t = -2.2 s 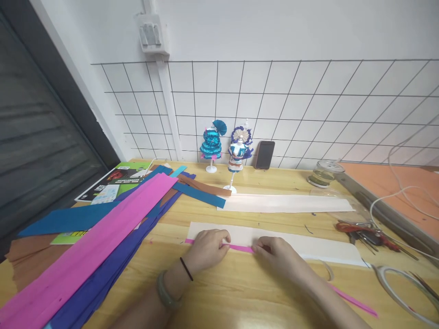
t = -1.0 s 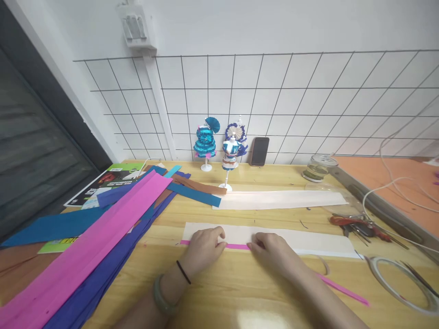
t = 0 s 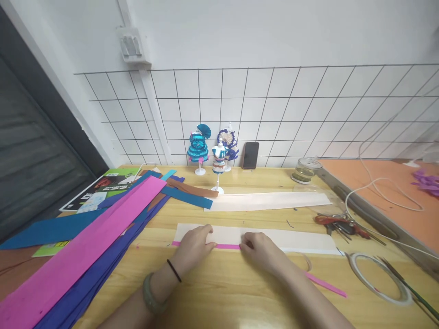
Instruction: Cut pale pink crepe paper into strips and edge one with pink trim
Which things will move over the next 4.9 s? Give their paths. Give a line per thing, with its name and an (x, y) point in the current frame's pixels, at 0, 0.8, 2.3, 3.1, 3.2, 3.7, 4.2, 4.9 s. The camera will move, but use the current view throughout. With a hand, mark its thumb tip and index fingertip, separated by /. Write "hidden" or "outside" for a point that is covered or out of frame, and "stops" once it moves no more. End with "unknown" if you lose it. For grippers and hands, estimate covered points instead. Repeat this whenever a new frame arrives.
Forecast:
narrow bright pink trim strip: (236, 247) (236, 246) (249, 256) (250, 256) (250, 256) (252, 256) (257, 248) (256, 247)
white tape backing strip: (307, 260) (307, 260) (275, 269) (310, 274) (340, 270) stops
left hand: (214, 242)/(213, 235) (219, 233)/(216, 233) (239, 245)/(245, 247) (239, 244)/(244, 249) (239, 245)/(244, 250) (240, 244)/(244, 249) (241, 245)/(245, 245) (247, 244)/(244, 241)
right hand: (246, 244)/(249, 254) (247, 244)/(248, 254) (271, 250)/(274, 259) (318, 254)/(323, 263) (315, 253)/(315, 251) (267, 268)/(270, 282) (277, 245)/(275, 252) (271, 248)/(267, 253)

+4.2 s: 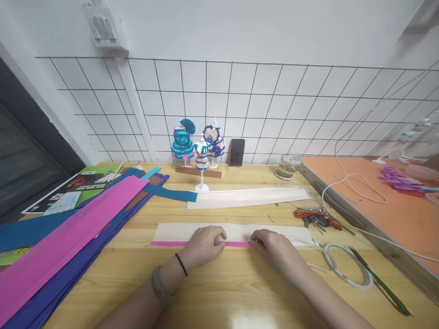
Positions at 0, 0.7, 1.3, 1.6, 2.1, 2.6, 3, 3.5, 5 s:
narrow bright pink trim strip: (237, 244) (237, 244) (238, 243) (238, 243) (237, 242) (238, 243) (253, 244) (256, 243) (260, 243)
white tape backing strip: (314, 266) (314, 266) (314, 266) (314, 266) (314, 266) (314, 266) (274, 257) (294, 224) (335, 244)
left hand: (222, 242)/(225, 242) (228, 241)/(225, 238) (228, 240)/(225, 239) (228, 239)/(225, 238) (222, 238)/(225, 241) (231, 233)/(231, 235) (247, 237)/(252, 238) (247, 241)/(253, 238) (252, 240)/(255, 245)
right hand: (256, 241)/(254, 248) (250, 243)/(247, 249) (254, 241)/(256, 250) (254, 239)/(258, 250) (255, 239)/(259, 249) (256, 240)/(260, 249) (268, 231)/(266, 239) (275, 235)/(279, 244) (301, 253)/(302, 263)

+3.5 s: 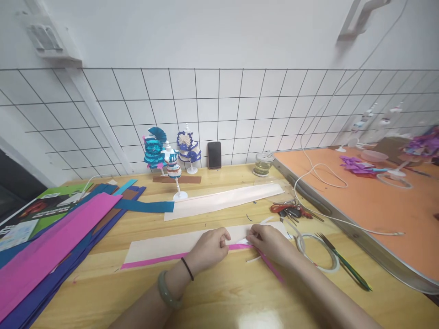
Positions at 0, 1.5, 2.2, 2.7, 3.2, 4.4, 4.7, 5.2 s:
narrow bright pink trim strip: (233, 247) (236, 247) (233, 247) (236, 246) (236, 246) (235, 246) (202, 253) (206, 251)
white tape backing strip: (270, 220) (306, 235) (331, 257) (331, 257) (331, 257) (331, 257) (331, 257) (331, 248)
left hand: (224, 247)/(230, 243) (228, 245)/(232, 249) (228, 244)/(233, 248) (229, 244)/(233, 242) (230, 243)/(232, 243) (229, 242)/(231, 247) (234, 249)/(238, 251) (248, 249)/(253, 246)
right hand: (251, 236)/(255, 244) (275, 250)/(276, 259) (241, 246)/(242, 249) (252, 239)/(257, 250) (252, 238)/(258, 249) (258, 237)/(261, 250) (259, 237)/(260, 248) (265, 223)/(264, 224)

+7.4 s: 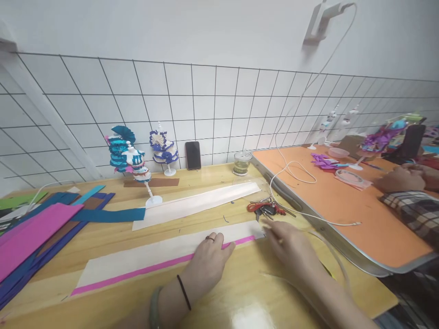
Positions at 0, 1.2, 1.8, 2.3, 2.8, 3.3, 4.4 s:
left hand: (220, 254)/(231, 249) (216, 268)/(214, 261) outside/(92, 287) (114, 305)/(114, 278) (204, 293)/(200, 261) (260, 282)/(253, 249) (254, 273)/(249, 247)
right hand: (270, 229)/(262, 221) (248, 275)/(239, 255) (249, 272)/(240, 252) (236, 276)/(227, 255) (262, 246)/(252, 232) (275, 232)/(268, 231) (273, 235)/(272, 241)

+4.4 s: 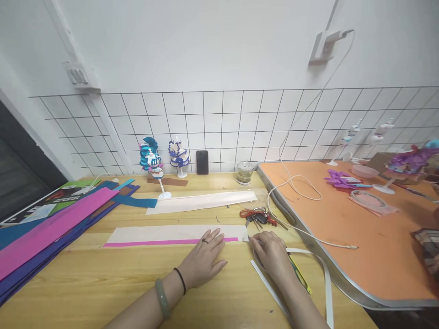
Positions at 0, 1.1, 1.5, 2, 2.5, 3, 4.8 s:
narrow bright pink trim strip: (175, 242) (175, 242) (175, 242) (175, 242) (175, 242) (172, 243) (164, 245)
wide pale pink crepe paper strip: (178, 234) (178, 234) (178, 234) (178, 234) (182, 233) (180, 235) (167, 240)
left hand: (226, 264)/(228, 244) (226, 262)/(228, 241) (225, 262)/(229, 243) (231, 256)/(232, 238) (184, 228)/(185, 223) (179, 231)/(174, 231) (109, 246)/(109, 246)
right hand: (252, 239)/(252, 245) (253, 239)/(252, 242) (262, 233)/(264, 239) (268, 234)/(269, 240) (269, 229)/(270, 230) (246, 216)/(246, 218) (211, 240)/(208, 243)

